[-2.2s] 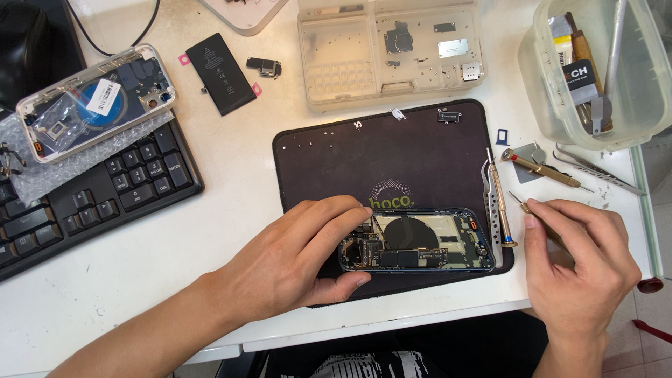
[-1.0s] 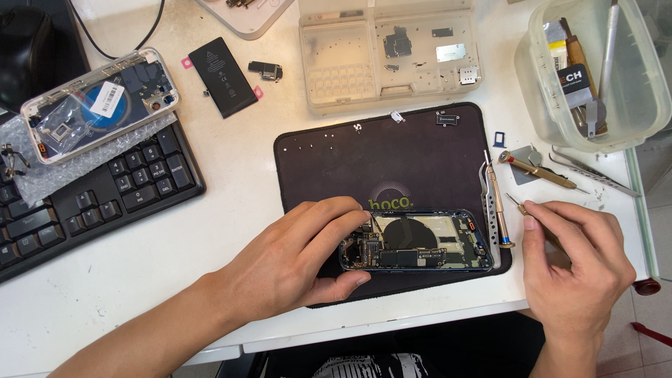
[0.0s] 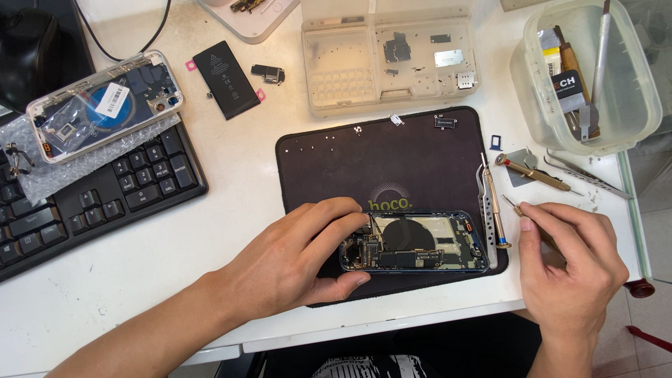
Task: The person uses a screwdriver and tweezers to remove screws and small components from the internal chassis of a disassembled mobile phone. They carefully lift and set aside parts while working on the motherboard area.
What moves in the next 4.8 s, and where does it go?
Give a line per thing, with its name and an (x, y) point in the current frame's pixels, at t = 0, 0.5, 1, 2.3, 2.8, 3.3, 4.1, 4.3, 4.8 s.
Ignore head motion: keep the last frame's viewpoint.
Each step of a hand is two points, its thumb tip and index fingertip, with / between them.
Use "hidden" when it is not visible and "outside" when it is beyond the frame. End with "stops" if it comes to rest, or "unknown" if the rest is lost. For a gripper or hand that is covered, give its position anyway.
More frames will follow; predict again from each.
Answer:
blue phone chassis: (413, 243) (408, 244) (402, 246) (400, 248) (404, 246) (408, 241) (423, 246) (429, 251) (430, 252)
phone motherboard: (396, 258) (392, 266) (388, 268) (385, 280) (371, 281) (369, 275) hidden hidden hidden
left hand: (364, 283)/(363, 222) (362, 290)/(366, 225) (358, 288)/(370, 230) (350, 294)/(379, 238) (352, 296)/(381, 228) (347, 287)/(389, 224) (366, 292)/(398, 290) (360, 295)/(377, 266) (368, 287)/(379, 268)
right hand: (527, 221)/(527, 210) (527, 222)/(529, 209) (528, 224)/(528, 211) (404, 293)/(404, 278) (384, 296)/(380, 276) (391, 301)/(384, 281) (399, 310)/(390, 296) (399, 311)/(391, 301) (402, 313)/(393, 305)

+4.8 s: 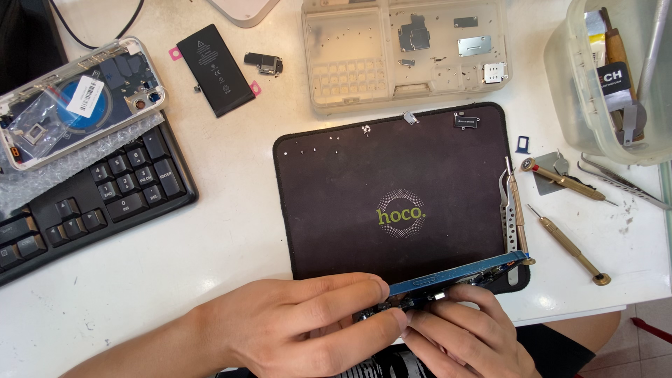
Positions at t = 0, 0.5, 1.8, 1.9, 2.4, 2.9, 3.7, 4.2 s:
blue phone chassis: (446, 280) (449, 300) (450, 306) (451, 309) (446, 313) stops
left hand: (375, 335)/(389, 315) (372, 345)/(400, 350) (369, 334)/(398, 343) (371, 333)/(401, 346) (361, 330)/(391, 343) (352, 327)/(381, 327) (361, 332)/(388, 331) (364, 311)/(383, 331)
right hand: (411, 337)/(402, 328) (411, 339)/(405, 338) (409, 339)/(406, 334) (412, 338)/(407, 333) (412, 339)/(405, 335) (410, 353)/(410, 349) (411, 344)/(408, 341) (413, 341)/(409, 335)

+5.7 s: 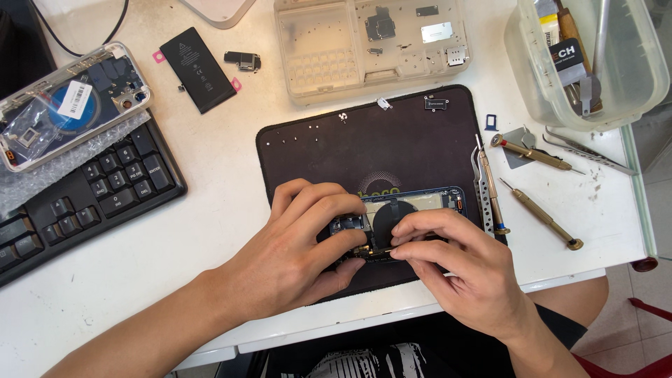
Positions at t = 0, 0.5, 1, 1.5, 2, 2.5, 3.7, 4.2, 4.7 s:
right hand: (405, 258)/(400, 250) (399, 257)/(397, 242) (364, 266)/(382, 261) (370, 263)/(384, 258) (366, 267)/(380, 262) (371, 268)/(381, 262) (368, 269)/(381, 262) (381, 270)/(388, 267) (384, 266)/(391, 267)

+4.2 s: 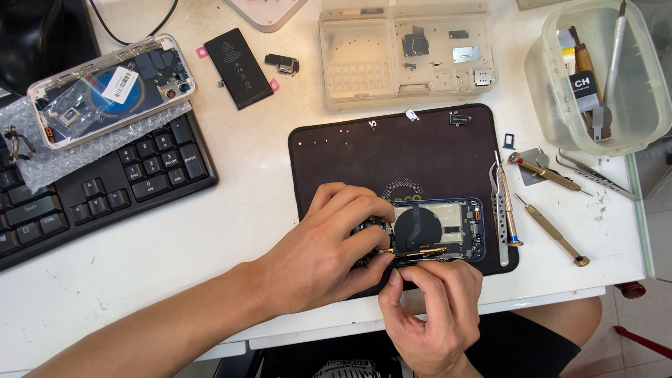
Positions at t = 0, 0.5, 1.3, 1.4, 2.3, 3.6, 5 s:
blue phone chassis: (422, 230) (414, 228) (413, 229) (413, 229) (417, 228) (414, 226) (412, 220)
right hand: (398, 271)/(407, 268) (400, 268)/(408, 268) (403, 270)/(412, 268) (403, 270)/(412, 268) (396, 282)/(406, 266) (417, 271)/(414, 256) (424, 287)/(413, 270)

